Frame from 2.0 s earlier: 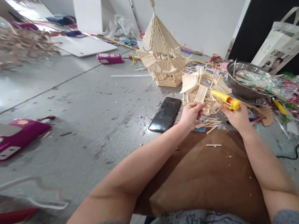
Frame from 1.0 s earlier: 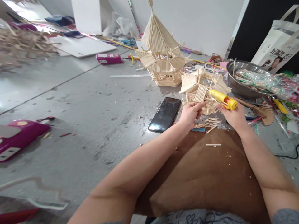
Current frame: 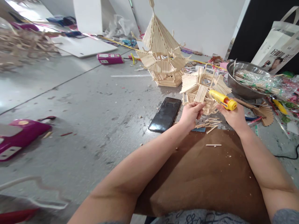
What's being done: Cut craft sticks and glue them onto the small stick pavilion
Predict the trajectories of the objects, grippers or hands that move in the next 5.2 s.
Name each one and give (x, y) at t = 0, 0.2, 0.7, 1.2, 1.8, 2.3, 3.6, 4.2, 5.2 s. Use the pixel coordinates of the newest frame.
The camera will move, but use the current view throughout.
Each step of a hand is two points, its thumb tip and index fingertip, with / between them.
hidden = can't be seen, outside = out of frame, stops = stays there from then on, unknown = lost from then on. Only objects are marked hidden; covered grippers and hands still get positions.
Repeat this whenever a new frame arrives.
yellow hot glue gun: (223, 100) (223, 99) (223, 100) (227, 99) (248, 95) (254, 94) (254, 93) (255, 94) (240, 98)
short wooden craft stick: (205, 98) (205, 97) (205, 98) (205, 99) hidden hidden (179, 122) stops
short wooden craft stick: hidden hidden hidden hidden hidden hidden hidden (209, 115) (220, 117)
left hand: (206, 103)/(201, 108) (206, 103)/(201, 107) (207, 104)/(201, 107) (208, 106)/(203, 108) (197, 124)/(197, 125) (193, 124)/(193, 127) (211, 132)/(206, 132) (209, 128)/(210, 128) (219, 122)/(215, 126)
right hand: (215, 106)/(224, 107) (216, 106)/(223, 107) (215, 106)/(223, 107) (217, 104)/(225, 108) (239, 100)/(239, 102) (244, 101)/(243, 100) (243, 101)/(243, 101) (244, 100)/(245, 101) (224, 108)/(228, 104)

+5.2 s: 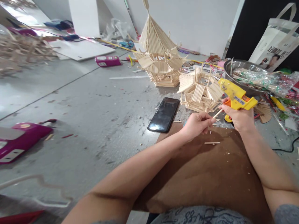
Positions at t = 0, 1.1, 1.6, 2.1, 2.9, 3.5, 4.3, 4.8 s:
yellow hot glue gun: (236, 96) (247, 91) (246, 91) (246, 91) (249, 89) (250, 87) (245, 90) (247, 89)
short wooden craft stick: (217, 115) (204, 100) (204, 99) (205, 99) (203, 104) (215, 128) hidden hidden
left hand: (216, 120)/(213, 124) (204, 102)/(203, 106) (205, 102)/(203, 105) (205, 102)/(201, 105) (204, 111)/(200, 114) (207, 131)/(210, 133) (205, 123)/(205, 125) (199, 119)/(198, 122)
right hand: (221, 106)/(225, 102) (230, 99)/(235, 96) (230, 100)/(234, 96) (230, 99)/(234, 96) (233, 97)/(237, 96) (234, 97)/(238, 95) (231, 99)/(233, 97) (232, 98)/(235, 96)

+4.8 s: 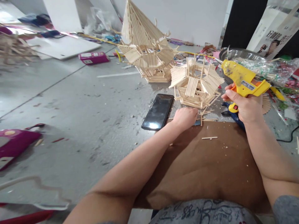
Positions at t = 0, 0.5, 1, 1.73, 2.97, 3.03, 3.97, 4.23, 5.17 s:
yellow hot glue gun: (243, 79) (241, 80) (241, 81) (239, 83) (253, 78) (248, 79) (245, 80) (240, 82) (237, 85)
short wooden craft stick: hidden hidden hidden (202, 108) (224, 101) (221, 102) (200, 95) stops
left hand: (196, 115)/(195, 118) (205, 115)/(203, 117) (201, 115)/(200, 118) (209, 116)/(206, 118) (207, 117)/(209, 119) (207, 114)/(210, 117) (202, 104)/(203, 109) (200, 97)/(201, 102) (198, 96)/(200, 100)
right hand: (227, 90)/(230, 87) (225, 91)/(229, 89) (225, 91)/(229, 89) (223, 92)/(226, 91) (231, 88)/(236, 83) (228, 89)/(234, 85) (225, 91)/(231, 86) (223, 93)/(229, 87) (222, 94)/(227, 89)

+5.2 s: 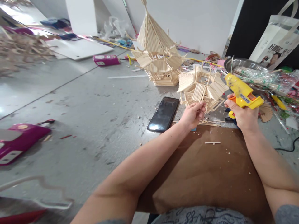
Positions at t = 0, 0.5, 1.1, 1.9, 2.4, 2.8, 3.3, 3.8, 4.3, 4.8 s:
short wooden craft stick: (204, 99) (204, 97) (203, 99) (193, 93) (193, 92) (192, 92) (199, 128) (210, 144) stops
short wooden craft stick: hidden hidden hidden hidden hidden hidden hidden hidden (202, 114) (190, 98)
left hand: (204, 102)/(205, 105) (204, 101)/(204, 104) (203, 106)/(203, 111) (195, 97)/(193, 104) (194, 97)/(193, 103) (191, 98)/(192, 104) (198, 132)/(197, 135) (199, 125)/(197, 124) (202, 120)/(201, 120) (191, 104)/(192, 104)

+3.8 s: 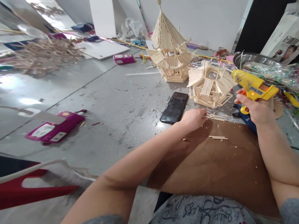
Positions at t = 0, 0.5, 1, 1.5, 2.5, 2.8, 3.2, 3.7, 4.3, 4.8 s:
short wooden craft stick: hidden (209, 108) (198, 92) (201, 88) (202, 86) (200, 90) (204, 116) (209, 134) (213, 135) (217, 137)
left hand: (206, 119)/(204, 118) (209, 114)/(208, 114) (199, 98)/(200, 98) (200, 93)/(199, 97) (203, 89)/(201, 93) (200, 94)/(197, 98) (202, 120)/(199, 124) (204, 133)/(202, 135) (206, 133)/(207, 137) (206, 135)/(214, 134)

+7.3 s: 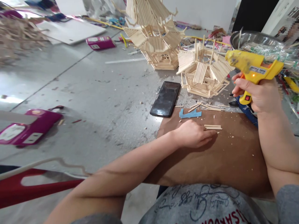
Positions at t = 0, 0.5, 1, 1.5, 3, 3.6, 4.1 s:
yellow hot glue gun: (252, 68) (277, 58) (263, 92) (265, 92) (263, 95) (262, 95) (282, 86)
short wooden craft stick: hidden hidden hidden (211, 97) (194, 73) (195, 73) (199, 88)
left hand: (209, 138)/(211, 133) (196, 110)/(194, 111) (202, 108)/(204, 108) (216, 109)/(214, 109) (195, 77)/(194, 82) (196, 77)/(195, 80) (198, 94)/(194, 100)
right hand: (234, 81)/(238, 77) (257, 72)/(261, 69) (253, 99)/(255, 97) (254, 98)/(256, 97) (252, 101)/(254, 103) (251, 101)/(253, 102) (273, 90)/(271, 92)

